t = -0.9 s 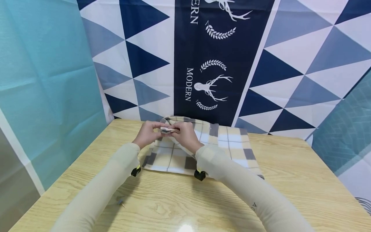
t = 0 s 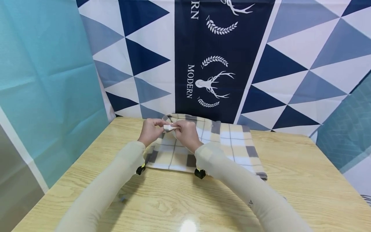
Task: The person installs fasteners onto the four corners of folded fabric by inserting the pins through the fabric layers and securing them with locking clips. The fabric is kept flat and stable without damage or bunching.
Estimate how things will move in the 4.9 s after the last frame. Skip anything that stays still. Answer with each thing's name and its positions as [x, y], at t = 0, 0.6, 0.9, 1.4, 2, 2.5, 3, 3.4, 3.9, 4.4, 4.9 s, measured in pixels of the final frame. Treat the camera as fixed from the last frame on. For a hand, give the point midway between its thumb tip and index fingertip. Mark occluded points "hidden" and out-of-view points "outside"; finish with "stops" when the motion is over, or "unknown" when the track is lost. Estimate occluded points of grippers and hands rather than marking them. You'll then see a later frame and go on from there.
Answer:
round blue locking clip: hidden hidden hidden [283, 198] [283, 197] [281, 197] [260, 167] [222, 144] [194, 132] [182, 128] [177, 130]
small fastener pin: hidden [163, 129] [161, 133] [162, 136] [160, 138] [157, 137] [158, 137] [159, 138] [157, 137] [159, 136] [160, 134]
left hand: [174, 126] [178, 128] [176, 132] [176, 135] [171, 139] [172, 138] [171, 139] [170, 139] [170, 138] [171, 137] [173, 135]
right hand: [180, 126] [185, 128] [217, 133] [265, 163] [286, 197] [287, 197] [265, 168] [228, 145] [201, 133] [188, 128] [183, 129]

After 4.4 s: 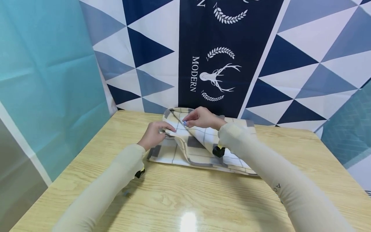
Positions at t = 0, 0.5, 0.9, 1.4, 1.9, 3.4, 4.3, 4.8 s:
round blue locking clip: [185, 123] [181, 125] [181, 124] [181, 124] [182, 124] [181, 125] [179, 126] [175, 128]
right hand: [192, 124] [187, 124] [187, 123] [187, 123] [188, 123] [187, 124] [186, 125] [186, 139]

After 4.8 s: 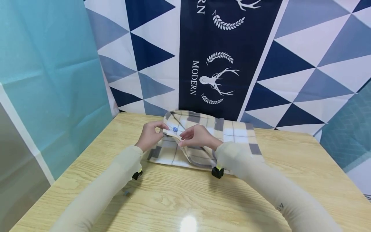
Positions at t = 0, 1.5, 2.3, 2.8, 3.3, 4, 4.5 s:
small fastener pin: hidden [126, 194] [127, 190] [132, 194] [138, 178] [149, 152] [163, 138]
left hand: [171, 131] [137, 188] [131, 194] [138, 197] [144, 180] [156, 155] [171, 140]
right hand: [186, 140] [226, 120] [207, 123] [176, 155] [174, 164] [172, 147] [181, 130]

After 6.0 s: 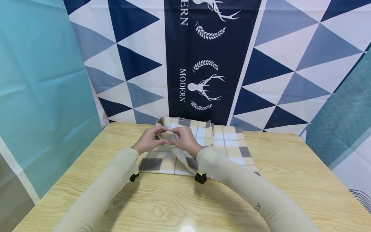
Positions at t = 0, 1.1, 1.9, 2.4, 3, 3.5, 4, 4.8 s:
round blue locking clip: [272, 203] [272, 203] [272, 203] [272, 203] [271, 202] [271, 200] [267, 196] [200, 145]
left hand: [175, 137] [171, 138] [176, 140] [173, 143] [173, 143] [172, 144] [171, 144] [174, 147]
right hand: [173, 138] [176, 136] [182, 140] [234, 155] [276, 202] [277, 199] [274, 197] [205, 147]

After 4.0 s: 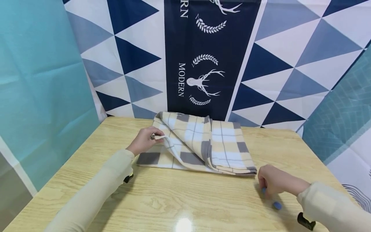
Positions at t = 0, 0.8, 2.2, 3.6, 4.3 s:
round blue locking clip: [264, 191] [199, 140] [168, 131] stops
right hand: [271, 192] [204, 142] [173, 130] stops

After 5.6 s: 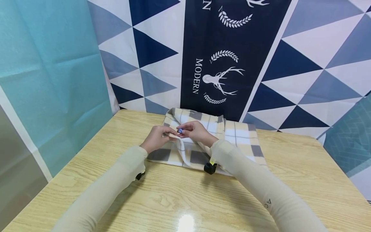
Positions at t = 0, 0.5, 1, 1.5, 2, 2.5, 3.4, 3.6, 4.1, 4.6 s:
round blue locking clip: [180, 131] [179, 132] [179, 132] [189, 125] [199, 120] [208, 114] [215, 121] stops
small fastener pin: hidden hidden hidden hidden hidden [122, 191] [121, 189] [123, 188] [129, 185] [132, 177]
left hand: [183, 137] [181, 135] [181, 135] [181, 133] [166, 138] [149, 166] [127, 191] [129, 191] [135, 186] [139, 180]
right hand: [186, 130] [185, 131] [185, 130] [188, 141] [203, 125] [220, 118] [228, 123] [225, 118] [194, 131] [179, 163]

